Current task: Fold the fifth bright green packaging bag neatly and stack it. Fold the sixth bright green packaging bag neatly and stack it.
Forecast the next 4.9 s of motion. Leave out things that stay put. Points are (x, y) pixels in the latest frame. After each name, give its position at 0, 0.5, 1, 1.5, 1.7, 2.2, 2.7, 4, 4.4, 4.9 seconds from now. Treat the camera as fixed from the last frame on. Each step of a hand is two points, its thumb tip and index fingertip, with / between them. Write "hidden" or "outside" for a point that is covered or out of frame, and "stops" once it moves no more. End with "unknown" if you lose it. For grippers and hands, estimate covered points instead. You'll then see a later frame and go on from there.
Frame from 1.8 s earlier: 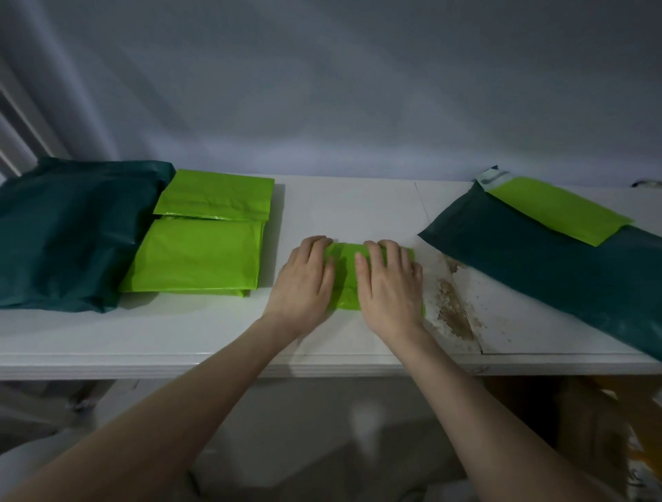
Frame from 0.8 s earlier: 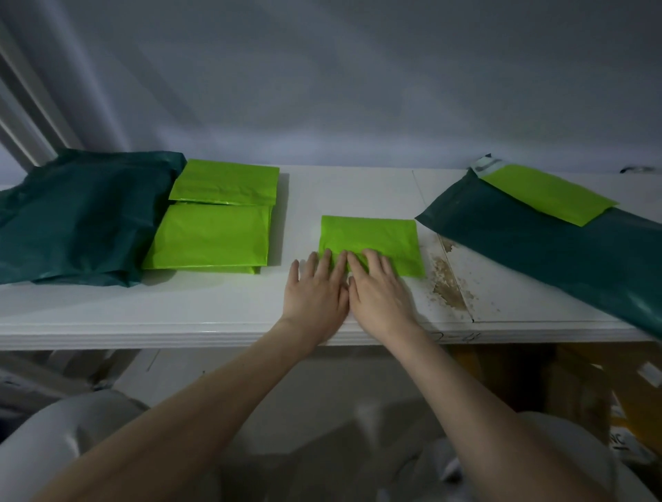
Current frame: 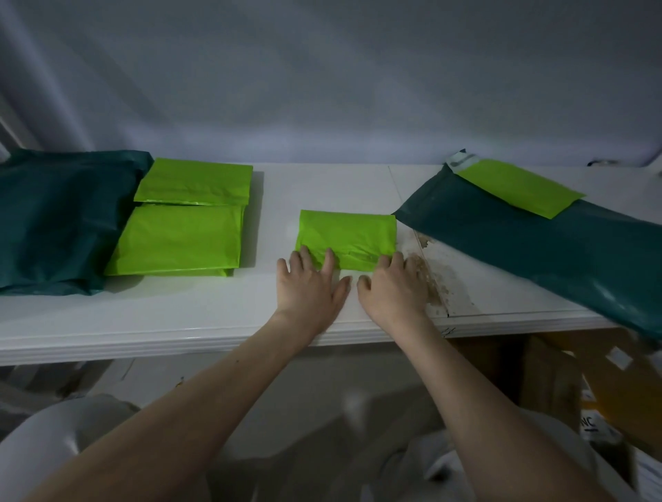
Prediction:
bright green packaging bag: (346, 241) (345, 265) (336, 240) (292, 205) (265, 201) (218, 169) (211, 193) (190, 183) stops
left hand: (346, 276)/(327, 244) (327, 254)/(298, 238) (305, 218)/(279, 197) (243, 187)/(231, 163) (208, 177)/(206, 159) (171, 160)/(153, 139) (171, 186)/(169, 162) (390, 148)/(375, 99) (466, 187)/(454, 145) (483, 198)/(473, 168)
right hand: (366, 271)/(384, 262) (371, 252)/(397, 233) (356, 232)/(377, 201) (303, 208)/(326, 196) (278, 209)/(310, 175) (206, 167)/(238, 159) (198, 190)/(204, 166) (457, 160)/(474, 121) (527, 206)/(545, 175) (532, 215)/(537, 191)

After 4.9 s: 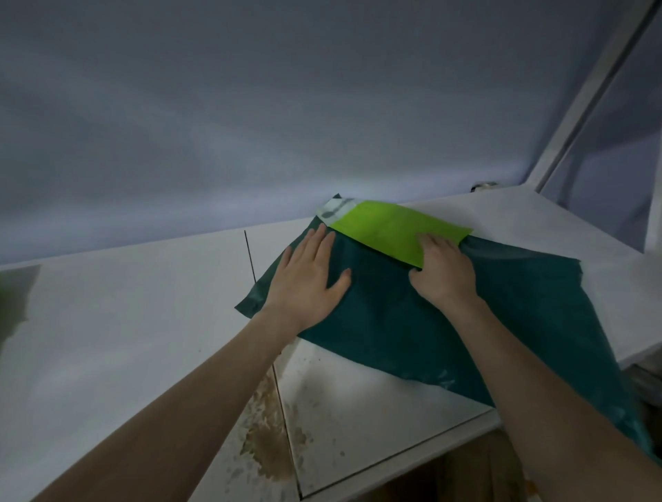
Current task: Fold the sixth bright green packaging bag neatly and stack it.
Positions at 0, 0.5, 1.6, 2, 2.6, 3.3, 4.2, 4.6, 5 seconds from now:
bright green packaging bag: (395, 228) (336, 217) outside outside (49, 359) (92, 418) (114, 410) (99, 400) (101, 382)
left hand: (348, 265)/(331, 225) (326, 250)/(327, 259) outside outside outside (77, 430)/(89, 374) (28, 401)/(10, 362) outside outside
right hand: (419, 268)/(419, 237) (376, 238)/(375, 240) (17, 321)/(60, 302) (31, 348)/(34, 335) (95, 335)/(74, 328) (89, 419)/(124, 363) (166, 392)/(187, 346) (182, 384)/(198, 367) (197, 353)/(168, 357)

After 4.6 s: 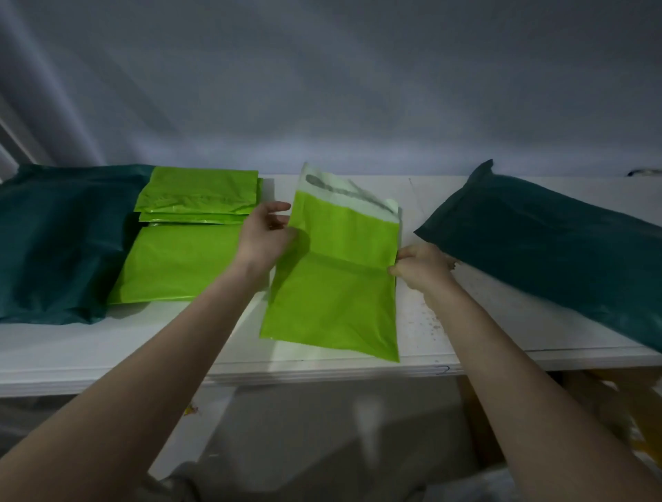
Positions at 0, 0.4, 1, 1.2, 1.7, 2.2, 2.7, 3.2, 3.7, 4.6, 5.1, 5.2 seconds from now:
bright green packaging bag: (339, 267) (351, 254) (355, 277) (362, 277) (363, 273) (360, 273) (365, 266) (360, 265) (364, 265) (359, 266) stops
left hand: (291, 234)/(291, 209) (299, 219)/(295, 222) (318, 245)/(317, 246) (319, 254)/(318, 240) (329, 257)/(317, 237) (327, 253)/(318, 238) (324, 255)/(316, 236) (324, 264)/(313, 238) (319, 251)/(305, 226) (350, 253)/(353, 234) (351, 255)/(342, 225) (349, 255)/(337, 223)
right hand: (391, 270)/(393, 265) (408, 251)/(398, 247) (406, 234)/(397, 248) (386, 257)/(391, 250) (391, 258)/(398, 231) (388, 262)/(388, 248) (393, 253)/(400, 231) (388, 264)/(401, 233) (416, 235)/(429, 216) (357, 255)/(357, 233) (356, 255)/(366, 227) (356, 253)/(370, 224)

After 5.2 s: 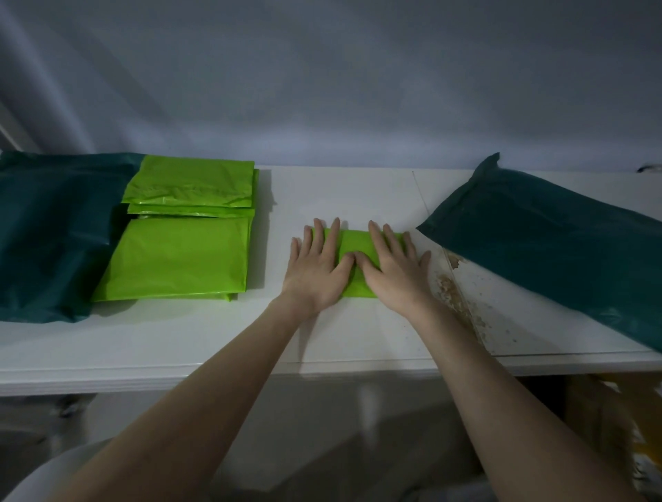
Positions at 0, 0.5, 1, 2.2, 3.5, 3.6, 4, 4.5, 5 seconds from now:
bright green packaging bag: (358, 263) (356, 258) (365, 256) (361, 246) (347, 248) (347, 249) (345, 245) (343, 226) (295, 220)
left hand: (349, 251)/(337, 217) (312, 268)/(313, 242) (317, 321)/(320, 280) (333, 297)/(326, 264) (341, 296)/(338, 262) (340, 292)/(337, 253) (340, 269)/(343, 244) (314, 200)/(301, 175) (211, 166)/(209, 168)
right hand: (356, 250)/(371, 219) (361, 256)/(362, 229) (321, 317)/(321, 288) (366, 290)/(377, 267) (369, 288)/(373, 242) (364, 286)/(369, 243) (361, 264)/(373, 240) (359, 225)/(369, 210) (332, 220)/(333, 207)

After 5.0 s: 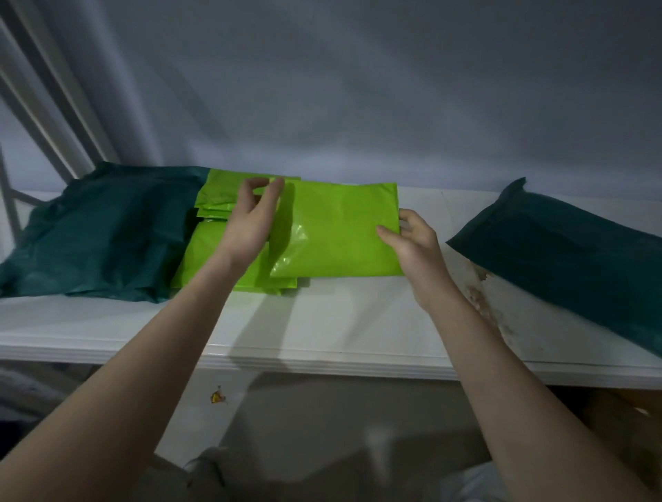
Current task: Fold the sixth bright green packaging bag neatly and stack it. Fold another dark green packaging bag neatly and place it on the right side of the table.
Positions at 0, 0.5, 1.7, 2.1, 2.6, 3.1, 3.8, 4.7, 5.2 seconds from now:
bright green packaging bag: (336, 230) (270, 234) (249, 250) (231, 248) stops
dark green packaging bag: (575, 260) (575, 260) (575, 260) (575, 260) (575, 260) (652, 283) (620, 276) (441, 245) (470, 209)
left hand: (281, 179)/(274, 182) (222, 214)/(229, 194) (240, 239)/(224, 208) (284, 212)/(269, 173) (467, 223)/(444, 185) (589, 303)/(560, 279) (597, 230)/(573, 247) (380, 172)/(423, 177) (395, 117)/(393, 105)
right hand: (376, 230)/(379, 218) (300, 231)/(321, 203) (246, 256)/(259, 217) (300, 227)/(313, 192) (523, 234)/(545, 185) (625, 333)/(651, 284) (576, 265)/(572, 266) (594, 164)/(588, 193) (588, 186)/(633, 166)

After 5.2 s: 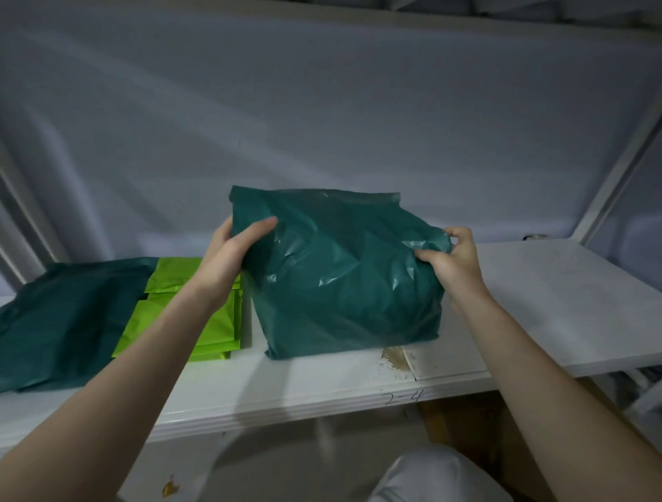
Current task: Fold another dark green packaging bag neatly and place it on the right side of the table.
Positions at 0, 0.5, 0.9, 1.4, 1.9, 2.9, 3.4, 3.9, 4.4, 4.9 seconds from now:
dark green packaging bag: (344, 271) (348, 269) (333, 276) (328, 325) (331, 333) (323, 324) (326, 321) stops
left hand: (279, 223)/(279, 215) (257, 212)/(254, 186) (254, 244)/(229, 196) (257, 249)/(250, 215) (264, 276)/(256, 248) (304, 276)/(303, 270) (311, 328)/(301, 307) (307, 317)/(301, 302) (318, 334)/(308, 307) (307, 323)/(278, 303)
right hand: (415, 247)/(435, 233) (445, 228)/(441, 199) (415, 256)/(419, 232) (394, 276)/(401, 241) (377, 297)/(382, 268) (336, 282)/(342, 268) (326, 334)/(332, 308) (331, 324)/(337, 300) (321, 343)/(318, 314) (358, 322)/(368, 305)

